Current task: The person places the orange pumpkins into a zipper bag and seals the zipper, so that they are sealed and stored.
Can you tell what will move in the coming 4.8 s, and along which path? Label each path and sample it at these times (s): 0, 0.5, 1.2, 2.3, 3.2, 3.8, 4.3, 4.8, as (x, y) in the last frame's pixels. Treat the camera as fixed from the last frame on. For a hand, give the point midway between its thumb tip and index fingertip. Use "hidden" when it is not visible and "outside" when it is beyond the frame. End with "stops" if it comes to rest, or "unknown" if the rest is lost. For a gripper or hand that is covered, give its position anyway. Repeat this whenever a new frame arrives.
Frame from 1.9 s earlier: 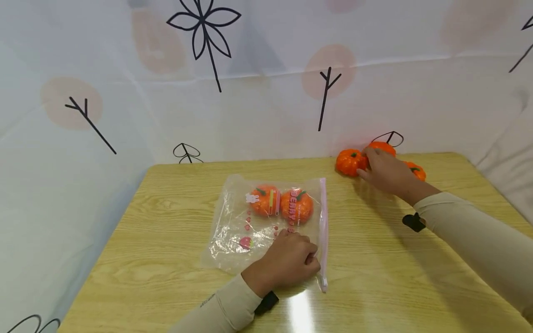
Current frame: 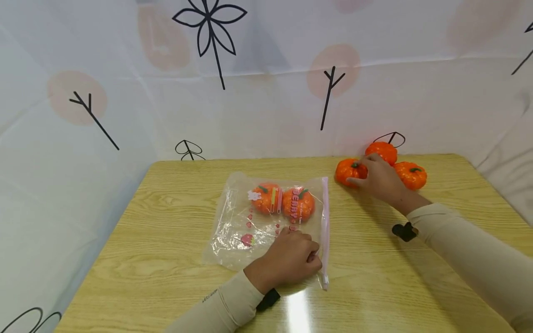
small orange pumpkin: (351, 172) (350, 180) (351, 189) (348, 207) (346, 213) (342, 216) (336, 221) (333, 225)
right hand: (361, 174) (361, 182) (363, 192) (360, 210) (353, 217) (348, 218) (344, 222) (342, 225)

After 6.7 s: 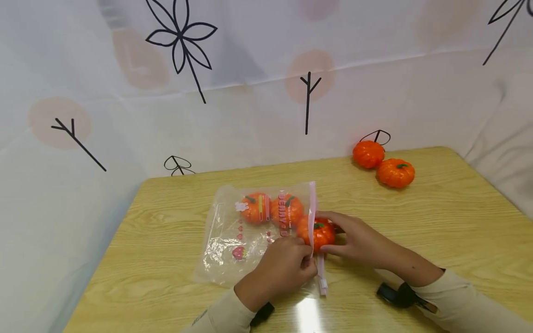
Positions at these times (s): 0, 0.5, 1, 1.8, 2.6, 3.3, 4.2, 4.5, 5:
small orange pumpkin: (316, 234) (314, 232) (311, 230) (309, 231) (308, 229) (304, 230) (300, 230) stops
left hand: (314, 268) (315, 266) (318, 266) (315, 258) (320, 256) stops

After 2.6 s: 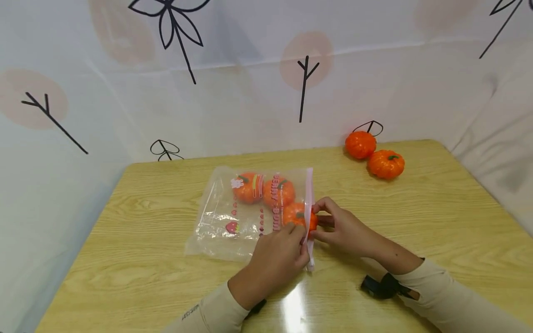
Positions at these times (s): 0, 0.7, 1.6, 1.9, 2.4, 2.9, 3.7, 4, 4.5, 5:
small orange pumpkin: (299, 219) (296, 220) (292, 220) (291, 220) (287, 220) (281, 219) (277, 219) stops
right hand: (319, 224) (320, 230) (317, 226) (318, 228) (316, 227) (314, 231) (313, 229) (319, 221) (331, 205) (351, 184)

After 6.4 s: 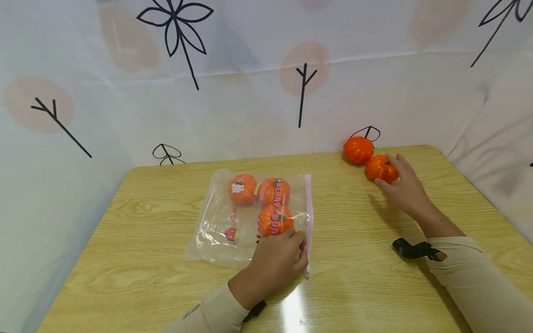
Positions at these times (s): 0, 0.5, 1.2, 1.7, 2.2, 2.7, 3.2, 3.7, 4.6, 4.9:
small orange pumpkin: (382, 168) (382, 168) (384, 169) (378, 174) (372, 180) (367, 184) (360, 186) (350, 193) (342, 198) (337, 201)
right hand: (390, 166) (396, 164) (394, 168) (390, 173) (382, 179) (377, 184) (369, 185) (359, 191) (350, 198) (346, 202)

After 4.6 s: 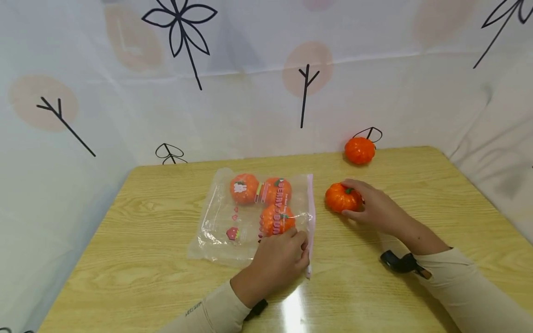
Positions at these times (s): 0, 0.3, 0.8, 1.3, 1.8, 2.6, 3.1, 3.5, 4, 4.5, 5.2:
small orange pumpkin: (343, 199) (338, 202) (331, 209) (322, 216) (316, 221) (311, 222) (312, 221) (308, 221) (302, 222) stops
right hand: (352, 199) (348, 202) (338, 211) (331, 218) (325, 222) (324, 225) (324, 225) (323, 222) (324, 226) (323, 232) (322, 231)

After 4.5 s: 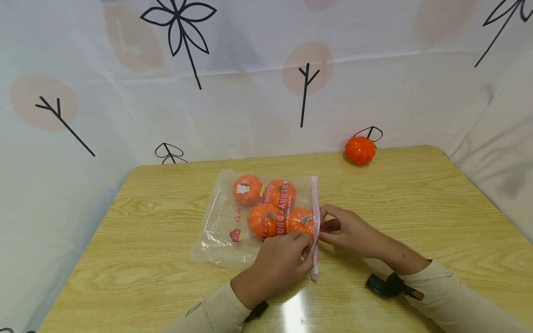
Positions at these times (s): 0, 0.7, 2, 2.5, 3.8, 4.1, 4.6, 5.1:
small orange pumpkin: (301, 224) (299, 223) (296, 223) (296, 223) (280, 222) stops
right hand: (324, 232) (323, 231) (322, 228) (321, 229) (315, 237) (315, 236) (327, 224) (347, 186)

